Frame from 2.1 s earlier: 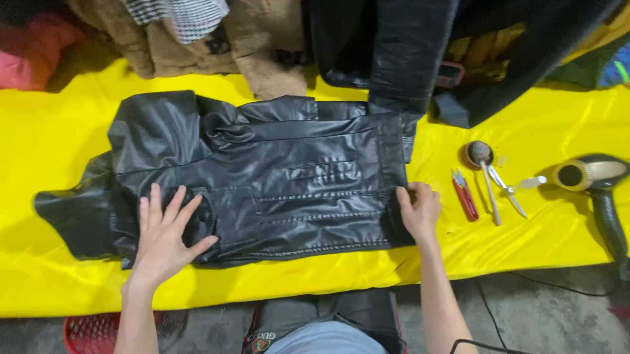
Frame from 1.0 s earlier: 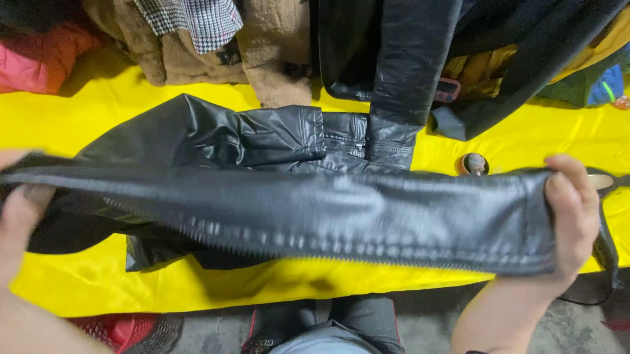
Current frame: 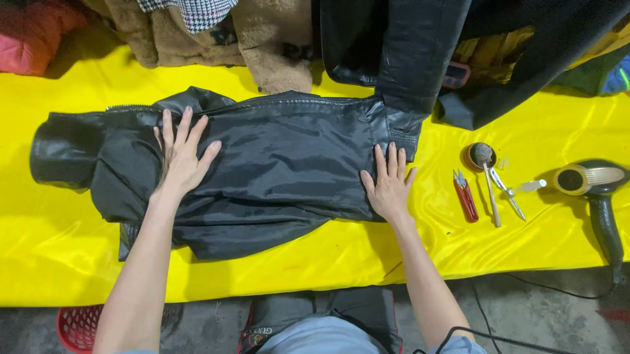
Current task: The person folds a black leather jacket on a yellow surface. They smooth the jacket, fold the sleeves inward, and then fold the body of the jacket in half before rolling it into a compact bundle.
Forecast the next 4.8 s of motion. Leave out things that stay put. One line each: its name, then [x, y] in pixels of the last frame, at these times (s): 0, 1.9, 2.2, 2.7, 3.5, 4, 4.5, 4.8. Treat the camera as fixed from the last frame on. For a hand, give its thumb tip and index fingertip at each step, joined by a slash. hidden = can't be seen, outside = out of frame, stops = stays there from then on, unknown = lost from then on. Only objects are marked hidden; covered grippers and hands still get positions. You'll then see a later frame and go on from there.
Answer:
black leather jacket: [241, 172] [300, 125] [263, 156] [249, 186] [235, 186] [231, 191] [233, 188] [229, 186]
left hand: [218, 143]/[206, 119] outside [7, 25]/outside [221, 166]/[192, 150] [297, 177]/[277, 143] [309, 174]/[288, 134] [320, 191]/[299, 153] [298, 199]/[270, 165]
right hand: [363, 169]/[375, 147] [565, 76]/[570, 83] [536, 110]/[544, 110] [410, 160]/[420, 155] [301, 175]/[310, 143] [365, 146]/[385, 119] [350, 167]/[369, 140] [366, 172]/[380, 139]

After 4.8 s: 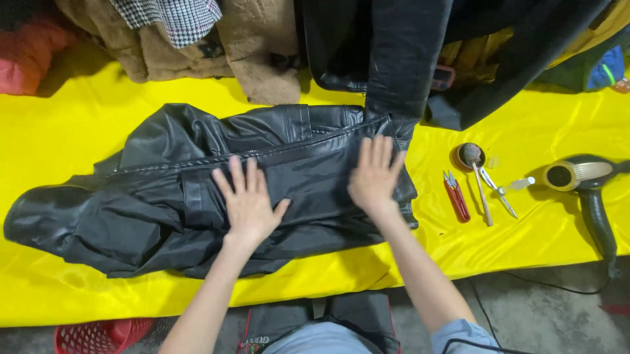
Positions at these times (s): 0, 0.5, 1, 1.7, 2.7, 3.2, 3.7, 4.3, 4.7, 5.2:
black leather jacket: [219, 192] [221, 188] [219, 190] [239, 192] [235, 189] [242, 193] [243, 192] [226, 189] stops
left hand: [288, 203]/[259, 170] [277, 209]/[250, 185] [275, 213]/[252, 188] [336, 149]/[330, 151] [354, 139]/[340, 142] [359, 134]/[355, 138] [359, 133]/[355, 137] [316, 148]/[310, 148] stops
right hand: [355, 173]/[367, 140] [335, 177]/[348, 152] [340, 188]/[350, 164] [319, 240]/[325, 207] [334, 197]/[339, 171] [334, 189]/[350, 164] [334, 195]/[348, 168] [295, 204]/[305, 177] [307, 212]/[315, 190] [315, 176]/[328, 151]

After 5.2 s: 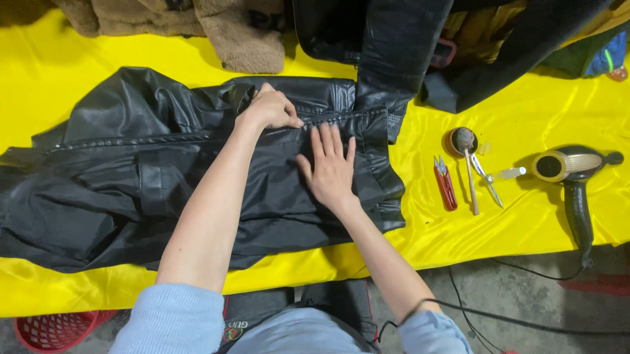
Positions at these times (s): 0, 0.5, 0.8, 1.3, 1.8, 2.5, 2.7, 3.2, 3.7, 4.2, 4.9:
black leather jacket: [197, 169] [196, 168] [198, 167] [197, 171] [193, 173] [191, 173] [185, 174] stops
left hand: [301, 124]/[295, 121] [302, 122]/[296, 123] [300, 123]/[293, 123] [301, 123]/[294, 124] [302, 122]/[294, 124] [282, 149]/[275, 145] [263, 169]/[262, 139] [262, 171]/[256, 129] [269, 181]/[251, 125] stops
right hand: [297, 156]/[313, 128] [294, 177]/[305, 147] [291, 210]/[300, 179] [270, 205]/[276, 172] [267, 190]/[271, 160] [273, 209]/[277, 175] [277, 205]/[285, 172] [306, 152]/[309, 146] [314, 136]/[320, 136] [287, 137]/[294, 135] [322, 134]/[329, 131]

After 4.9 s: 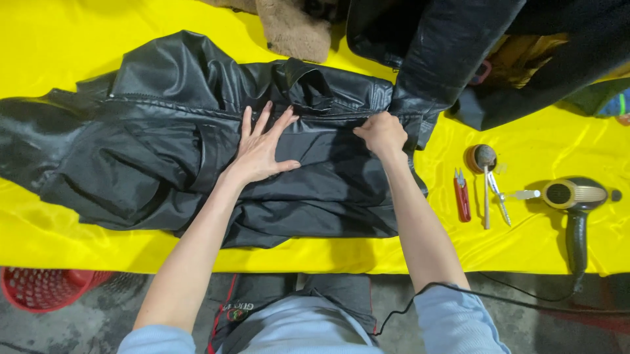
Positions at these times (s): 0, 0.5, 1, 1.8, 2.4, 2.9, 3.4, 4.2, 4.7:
black leather jacket: [217, 148] [214, 148] [214, 148] [214, 147] [221, 147] [235, 148] [242, 153] [309, 153] [288, 155]
left hand: [300, 166]/[291, 108] [299, 165]/[291, 109] [300, 164]/[291, 107] [299, 165]/[291, 108] [301, 164]/[291, 108] [257, 116]/[257, 89] [239, 126]/[229, 102] [250, 89]/[222, 68] [303, 149]/[288, 105]
right hand: [355, 131]/[362, 129] [358, 134]/[362, 131] [349, 132]/[354, 130] [339, 132]/[341, 130] [355, 139]/[363, 131] [352, 136]/[359, 118] [335, 129]/[344, 126] [471, 115]/[497, 80] [312, 170]/[316, 138]

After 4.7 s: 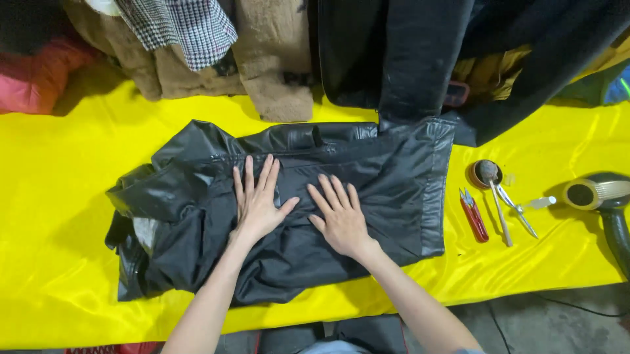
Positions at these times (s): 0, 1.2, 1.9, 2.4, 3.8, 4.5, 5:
left hand: [297, 199]/[277, 163] [307, 186]/[285, 151] [309, 193]/[284, 153] [307, 193]/[283, 153] [305, 200]/[284, 155] [307, 191]/[280, 154] [310, 193]/[281, 155]
right hand: [309, 216]/[308, 186] [297, 160]/[301, 161] [324, 164]/[329, 166] [316, 173]/[322, 170] [291, 174]/[297, 173] [325, 183]/[331, 158] [312, 195]/[311, 170]

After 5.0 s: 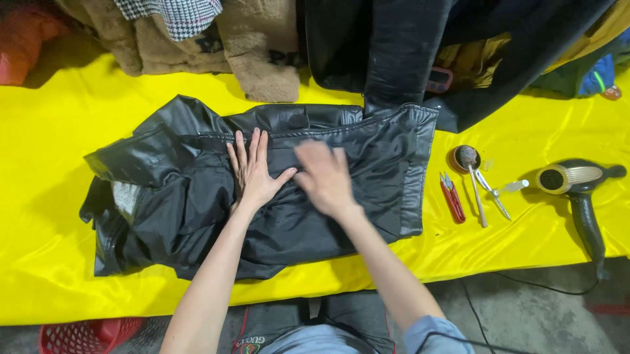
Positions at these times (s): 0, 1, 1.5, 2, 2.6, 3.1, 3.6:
left hand: [295, 173]/[266, 134] [293, 170]/[266, 134] [293, 168]/[264, 134] [220, 132]/[195, 100] [161, 169]/[124, 145] [152, 185]/[141, 179] [248, 166]/[205, 100]
right hand: [297, 174]/[296, 149] [287, 172]/[286, 145] [291, 169]/[288, 144] [342, 162]/[352, 137] [344, 163]/[349, 139] [388, 151]/[381, 139] [391, 141]/[406, 170]

